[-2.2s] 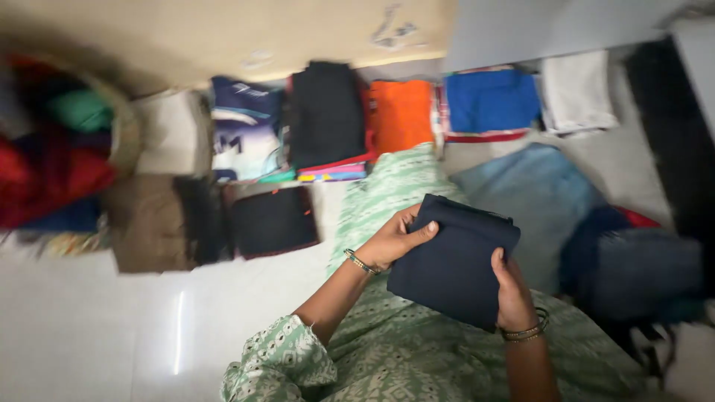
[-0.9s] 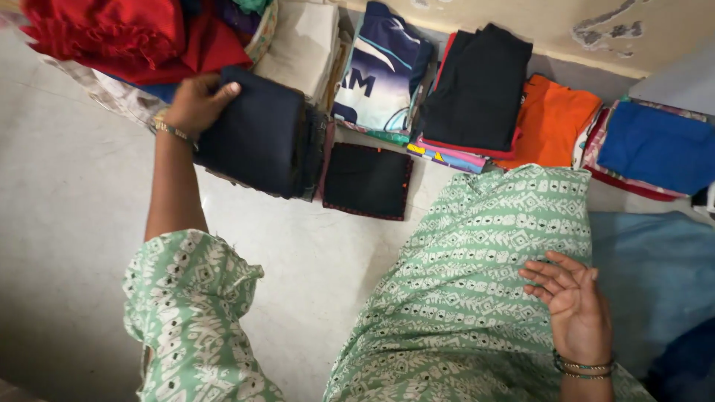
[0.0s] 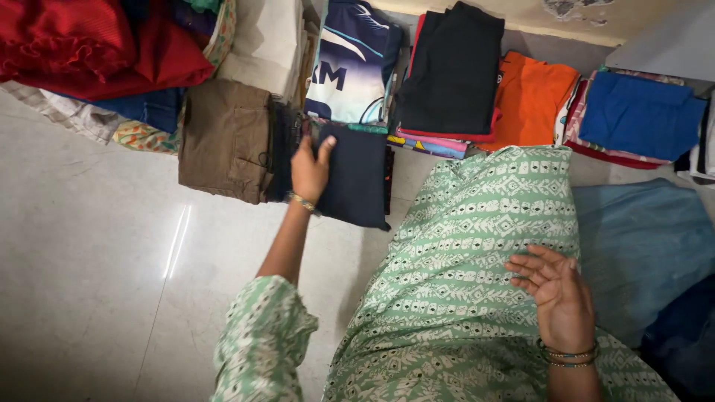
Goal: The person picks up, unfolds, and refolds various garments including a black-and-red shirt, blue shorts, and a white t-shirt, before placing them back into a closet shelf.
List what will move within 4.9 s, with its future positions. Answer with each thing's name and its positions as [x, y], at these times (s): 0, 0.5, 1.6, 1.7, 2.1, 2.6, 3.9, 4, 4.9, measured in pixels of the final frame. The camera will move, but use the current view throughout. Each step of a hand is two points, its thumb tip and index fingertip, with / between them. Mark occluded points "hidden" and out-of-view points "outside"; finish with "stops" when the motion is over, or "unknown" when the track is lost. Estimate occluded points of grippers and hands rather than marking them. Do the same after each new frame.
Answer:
folded navy garment: [352, 175] [346, 163] [368, 168] stops
off-white tank top: hidden hidden hidden hidden hidden outside outside outside [629, 318]
left hand: [333, 132]/[316, 130] [328, 130]/[311, 126] [389, 188]/[374, 144] [389, 185]/[376, 141] [376, 178]/[364, 137] [594, 222]/[603, 156] [624, 274]/[659, 241] [627, 271]/[653, 240] [631, 238]/[654, 224]
right hand: [573, 259]/[532, 249] [573, 264]/[534, 256] [558, 275]/[531, 260] [509, 279]/[499, 269] [525, 281]/[524, 268] [582, 318]/[585, 309] outside outside [649, 359]/[654, 346]

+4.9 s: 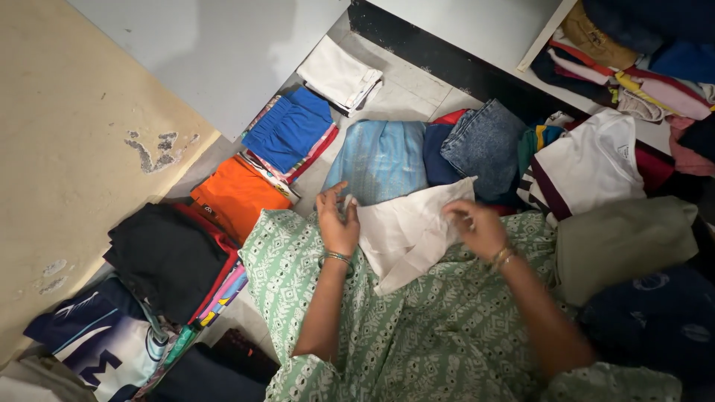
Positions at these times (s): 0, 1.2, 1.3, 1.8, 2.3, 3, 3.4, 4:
off-white tank top: [408, 231] [382, 162] [396, 179] [416, 129] [407, 184] [415, 241] [417, 236] [451, 148]
left hand: [352, 202]/[346, 186] [343, 111]/[345, 103] [329, 103]/[336, 99] [260, 5]/[277, 20] [260, 187]/[264, 168] [349, 208]/[332, 205] [351, 200]/[341, 179] [326, 91]/[331, 72]
right hand: [452, 220]/[444, 211] [504, 166]/[504, 163] [532, 169]/[526, 173] [592, 75]/[588, 78] [606, 192]/[600, 190] [490, 209]/[500, 215] [495, 203]/[502, 205] [582, 113]/[580, 88]

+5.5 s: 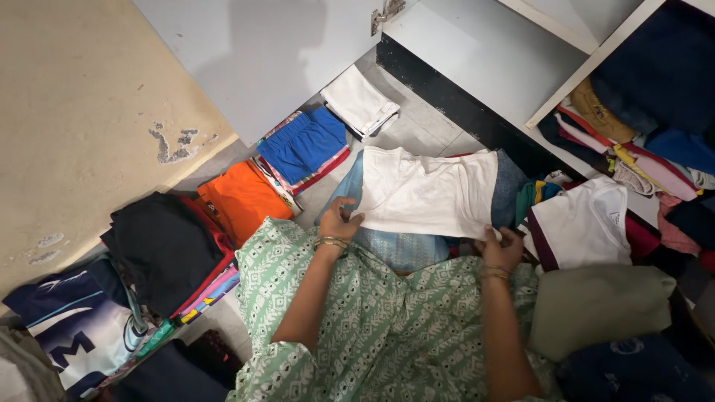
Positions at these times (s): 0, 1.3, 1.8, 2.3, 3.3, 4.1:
off-white tank top: [428, 194] [439, 190] [396, 183] [397, 184] [409, 213] [411, 206]
left hand: [363, 216]/[352, 203] [390, 189]/[391, 185] [371, 192]/[369, 189] [378, 207]/[378, 180] [366, 250]/[379, 237] [390, 202]/[361, 160]
right hand: [487, 228]/[501, 228] [493, 206]/[496, 207] [372, 226]/[372, 220] [409, 232]/[411, 219] [433, 259]/[434, 253] [442, 187]/[444, 183]

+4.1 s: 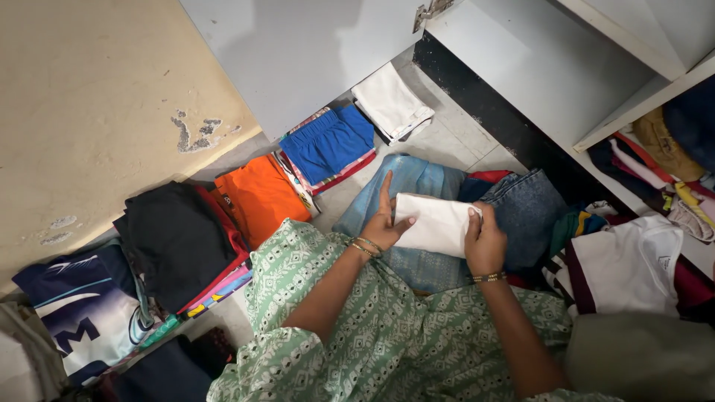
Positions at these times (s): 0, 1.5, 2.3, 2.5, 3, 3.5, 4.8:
off-white tank top: [435, 224] [439, 225] [442, 221] [446, 220] [464, 211] [441, 116] [401, 95]
left hand: [414, 220]/[387, 173] [395, 206]/[391, 203] [392, 188]/[391, 193] [403, 191]/[399, 192] [388, 181]/[387, 182] [383, 179]/[397, 195] [400, 185]/[412, 201]
right hand: [472, 211]/[474, 206] [437, 268]/[433, 259] [442, 226]/[441, 218] [444, 224]/[444, 215] [455, 218]/[458, 208] [442, 126]/[441, 106] [369, 105]/[362, 76]

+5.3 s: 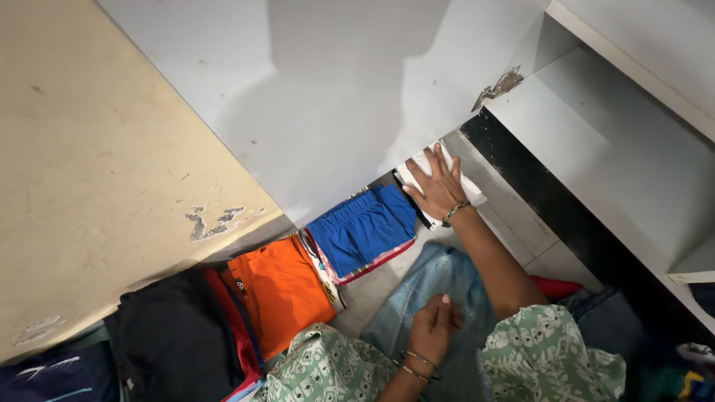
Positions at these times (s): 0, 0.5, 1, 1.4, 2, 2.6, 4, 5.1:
left hand: [445, 296]/[456, 317] [430, 286]/[443, 301] [453, 315]/[446, 301] [443, 343]/[459, 318] [442, 356]/[465, 331] [460, 354]/[471, 344] [457, 354]/[458, 326] outside
right hand: [408, 188]/[410, 162] [460, 201]/[455, 186] outside/[472, 399] outside/[470, 392] outside/[468, 390] outside/[474, 397] outside outside

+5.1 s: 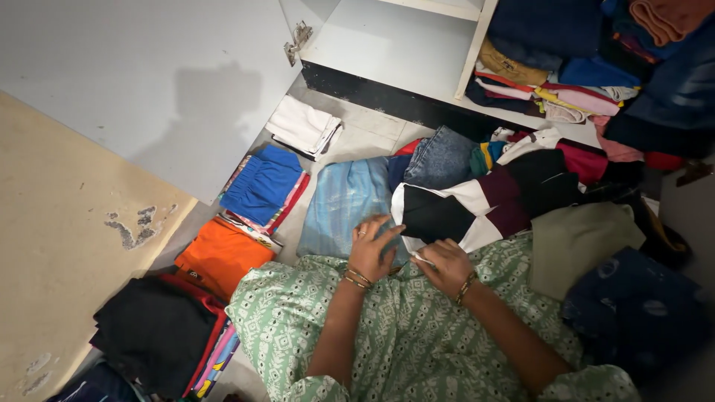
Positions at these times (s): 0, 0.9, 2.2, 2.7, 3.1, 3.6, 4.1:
white, maroon and black shirt: [483, 207] [427, 224] [394, 193] [414, 249] [408, 234] [384, 196] [368, 244]
left hand: [394, 250]/[403, 227] [346, 234]/[350, 221] [245, 153]/[243, 137] [270, 177]/[278, 161] [302, 135]/[294, 147] [366, 118]/[373, 116] [366, 123]/[393, 86]
right hand: [415, 261]/[422, 259] [457, 224]/[465, 224] [525, 96]/[524, 89] [562, 122]/[550, 122] [499, 109]/[503, 116] [385, 105]/[377, 97] [420, 155]/[422, 116]

